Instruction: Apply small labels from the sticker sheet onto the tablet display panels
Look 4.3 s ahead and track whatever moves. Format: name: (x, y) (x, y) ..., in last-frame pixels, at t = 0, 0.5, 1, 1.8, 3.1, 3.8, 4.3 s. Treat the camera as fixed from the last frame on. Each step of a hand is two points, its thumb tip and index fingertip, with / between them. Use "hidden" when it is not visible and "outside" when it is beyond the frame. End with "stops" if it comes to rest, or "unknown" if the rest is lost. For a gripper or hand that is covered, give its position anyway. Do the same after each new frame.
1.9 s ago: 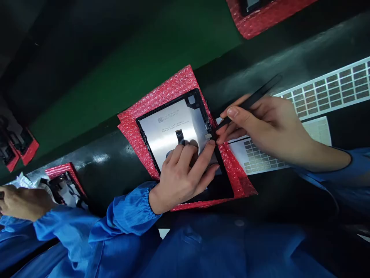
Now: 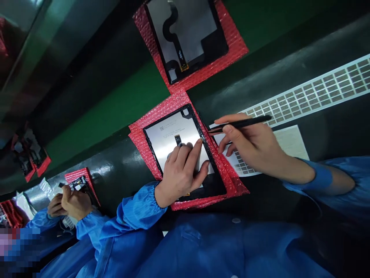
black tweezers: (240, 124) (236, 134) outside (242, 152) (257, 198) (258, 197) (258, 194)
tablet display panel on red bubble wrap: (183, 154) (186, 157) (186, 157) (189, 157) (189, 165) stops
tablet display panel on red bubble wrap: (186, 35) (174, 31) (215, 48) (276, 73) stops
left hand: (207, 162)/(202, 141) (148, 71)/(142, 85) unknown
right hand: (223, 127)/(214, 123) (224, 137)/(211, 126) (360, 177)/(296, 149) (233, 155)/(218, 138) (233, 187)/(245, 186) (234, 185)/(252, 189) (235, 184)/(256, 190)

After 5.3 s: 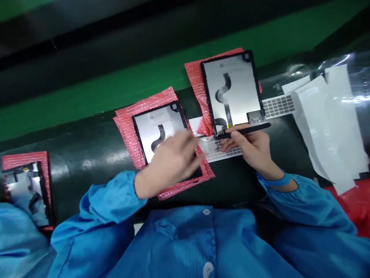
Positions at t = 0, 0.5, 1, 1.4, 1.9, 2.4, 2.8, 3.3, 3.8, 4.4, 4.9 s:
black tweezers: (243, 131) (251, 112) (239, 116) (240, 133) (228, 130) (227, 128) (230, 125) (155, 118) (154, 120) (153, 120) (156, 120)
tablet display panel on red bubble wrap: (232, 93) (232, 93) (239, 69) stops
small label: hidden hidden hidden hidden hidden hidden hidden hidden (133, 134) (132, 135) (141, 135)
left hand: (201, 149)/(194, 135) (220, 168)/(203, 131) (215, 176)/(201, 138) (223, 197)/(212, 156) (222, 199)/(212, 161) (222, 197)/(212, 160) (225, 197)/(213, 160) (165, 164)/(173, 146) (164, 165)/(173, 148) (162, 162)/(170, 147) (163, 162)/(170, 150)
right hand: (231, 130)/(225, 129) (240, 113)/(235, 112) (229, 116)/(224, 111) (228, 134)/(221, 133) (218, 131)/(216, 132) (217, 130)/(216, 132) (222, 123)/(220, 128) (142, 117)/(153, 124) (144, 122)/(148, 126) stops

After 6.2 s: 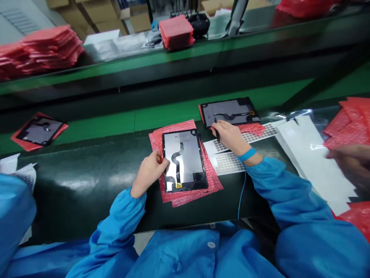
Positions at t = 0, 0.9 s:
black tweezers: (217, 132) (234, 159)
tablet display panel on red bubble wrap: (230, 113) (235, 129)
right hand: (215, 129)/(211, 129) (223, 156)/(219, 148)

